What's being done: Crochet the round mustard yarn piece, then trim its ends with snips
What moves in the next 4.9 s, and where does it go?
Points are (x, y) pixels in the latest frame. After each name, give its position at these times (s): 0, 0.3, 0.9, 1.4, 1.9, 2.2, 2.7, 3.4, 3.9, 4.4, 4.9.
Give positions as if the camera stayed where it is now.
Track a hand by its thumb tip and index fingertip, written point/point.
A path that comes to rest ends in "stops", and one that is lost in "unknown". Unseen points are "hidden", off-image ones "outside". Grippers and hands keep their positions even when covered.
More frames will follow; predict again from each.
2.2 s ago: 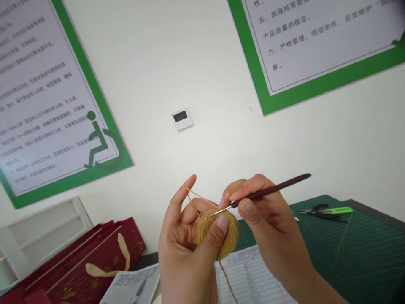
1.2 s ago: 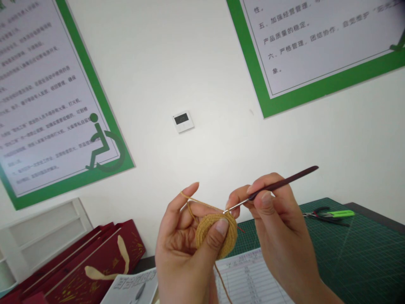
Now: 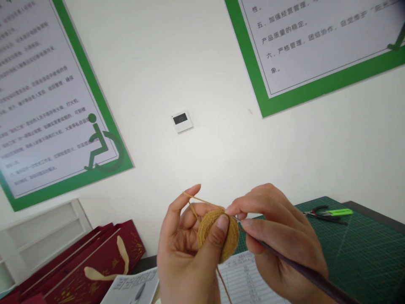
round mustard crochet piece: (218, 236) (218, 243) (214, 233) (215, 236) (214, 245) (215, 237) (214, 236) (215, 235) (215, 234) (219, 243) (221, 236)
dark-handled crochet hook: (285, 258) (281, 219) (309, 219) (262, 204) (270, 195) (243, 201) (258, 191) (274, 190) (308, 246) (263, 214) (309, 230)
left hand: (227, 216)/(196, 187) (229, 222)/(197, 186) (224, 213)/(188, 181) (226, 216)/(195, 184) (228, 229)/(209, 189) (228, 217)/(205, 190) (225, 216)/(201, 190) (225, 216)/(201, 192) (223, 216)/(199, 193) (227, 223)/(200, 188) (230, 218)/(198, 185)
right hand: (241, 233)/(238, 244) (234, 221)/(236, 217) (249, 211)/(248, 212) (233, 205)/(237, 211) (263, 192)/(260, 208) (241, 192)/(238, 212) (252, 189)/(247, 197) (256, 191)/(251, 197) (244, 224)/(242, 226) (231, 221)/(233, 219) (249, 218)/(247, 217)

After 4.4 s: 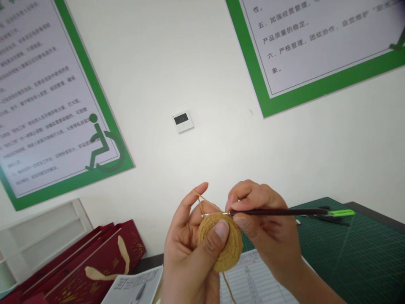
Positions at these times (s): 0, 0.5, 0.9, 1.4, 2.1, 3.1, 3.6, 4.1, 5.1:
dark-handled crochet hook: (266, 212) (313, 228) (242, 195) (290, 231) (257, 191) (304, 193) (313, 251) (259, 249) (267, 188)
left hand: (229, 222)/(202, 187) (232, 216)/(200, 184) (231, 219)/(203, 185) (240, 227)/(218, 187) (235, 216)/(209, 188) (233, 215)/(208, 193) (234, 220)/(210, 193) (231, 215)/(204, 188) (230, 219)/(205, 187)
right hand: (234, 219)/(235, 217) (251, 217)/(249, 215) (237, 183)/(243, 205) (250, 221)/(248, 223) (248, 190)/(242, 197) (264, 203)/(260, 204) (246, 228)/(239, 230) (236, 221)/(233, 231) (257, 185)/(253, 203)

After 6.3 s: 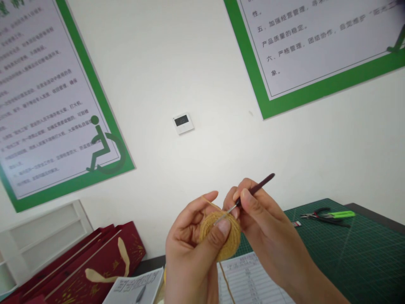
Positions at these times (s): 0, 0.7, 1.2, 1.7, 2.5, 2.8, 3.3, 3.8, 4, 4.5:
dark-handled crochet hook: (245, 198) (270, 188) (290, 193) (283, 259) (274, 235) (263, 252) (263, 187) (283, 230) (278, 251) (251, 193)
left hand: (232, 219)/(212, 195) (230, 213)/(206, 192) (230, 214)/(206, 193) (232, 218)/(209, 199) (230, 223)/(206, 189) (231, 217)/(203, 187) (231, 219)/(202, 186) (231, 215)/(201, 187) (238, 225)/(214, 185) (227, 219)/(210, 195)
right hand: (242, 188)/(243, 210) (260, 190)/(255, 196) (258, 200)/(254, 201) (237, 223)/(236, 237) (233, 231)/(238, 230) (238, 221)/(233, 227) (253, 183)/(254, 205) (235, 213)/(238, 219) (241, 224)/(239, 230) (248, 183)/(251, 212)

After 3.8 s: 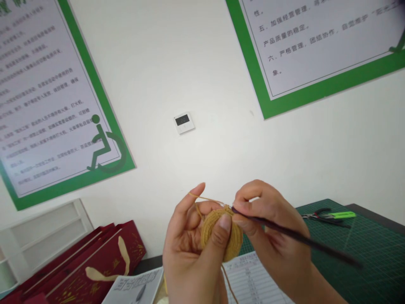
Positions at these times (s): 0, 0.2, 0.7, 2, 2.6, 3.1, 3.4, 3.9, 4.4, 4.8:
round mustard crochet piece: (222, 236) (224, 245) (218, 237) (220, 234) (224, 240) (222, 233) (222, 241) (228, 242) (225, 258) (227, 238)
dark-handled crochet hook: (286, 231) (281, 253) (253, 194) (292, 193) (287, 215) (275, 250) (260, 188) (268, 253) (263, 196) (260, 194)
left hand: (232, 216)/(202, 188) (240, 227)/(215, 185) (229, 220)/(211, 195) (233, 213)/(207, 190) (235, 221)/(207, 191) (237, 216)/(198, 182) (236, 222)/(199, 181) (246, 227)/(213, 183) (237, 244)/(220, 193) (241, 220)/(211, 187)
right hand: (237, 214)/(239, 220) (243, 225)/(240, 232) (250, 184)/(252, 213) (261, 201)/(256, 203) (239, 219)/(239, 217) (241, 224)/(237, 228) (253, 185)/(252, 206) (243, 222)/(239, 233) (263, 186)/(262, 212) (249, 195)/(243, 203)

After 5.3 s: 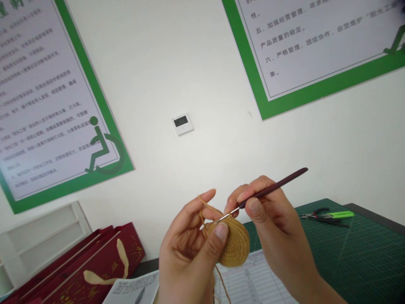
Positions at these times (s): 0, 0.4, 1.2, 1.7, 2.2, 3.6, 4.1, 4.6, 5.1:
round mustard crochet piece: (228, 241) (227, 239) (224, 236) (229, 246) (220, 239) (221, 246) (227, 241) (229, 248) (227, 243)
dark-handled crochet hook: (263, 193) (265, 190) (280, 269) (303, 257) (278, 254) (247, 201) (258, 193) (262, 191) (283, 187)
left hand: (230, 220)/(212, 194) (230, 220)/(205, 194) (230, 221)/(204, 195) (230, 223)/(199, 182) (228, 217)/(185, 182) (229, 226)/(206, 185) (236, 221)/(200, 184) (232, 225)/(207, 193) (232, 221)/(202, 193)
right hand: (248, 197)/(243, 206) (254, 191)/(248, 200) (238, 234)/(246, 251) (244, 234)/(237, 237) (240, 225)/(236, 230) (247, 189)/(252, 220) (248, 193)/(241, 201) (255, 194)/(248, 201) (266, 196)/(258, 201)

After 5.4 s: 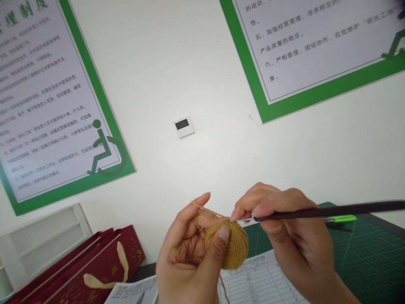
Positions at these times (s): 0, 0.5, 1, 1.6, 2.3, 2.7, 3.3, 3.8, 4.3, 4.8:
round mustard crochet piece: (227, 244) (229, 244) (225, 253) (225, 250) (229, 245) (227, 265) (228, 246) (226, 245) stops
dark-handled crochet hook: (313, 213) (286, 268) (266, 246) (255, 195) (274, 214) (277, 215) (259, 200) (275, 194) (307, 266) (285, 272)
left hand: (230, 223)/(206, 196) (234, 225)/(199, 188) (226, 228)/(200, 191) (230, 228)/(198, 190) (233, 224)/(197, 190) (234, 242)/(217, 191) (233, 226)/(201, 190) (231, 224)/(203, 195) (231, 223)/(203, 197) (232, 224)/(205, 199)
right hand: (262, 218)/(257, 219) (254, 239)/(243, 248) (233, 232)/(236, 239) (250, 188)/(250, 212) (245, 214)/(243, 217) (260, 222)/(255, 223) (251, 201)/(242, 210) (265, 199)/(257, 206) (251, 240)/(246, 249) (253, 247)/(244, 247)

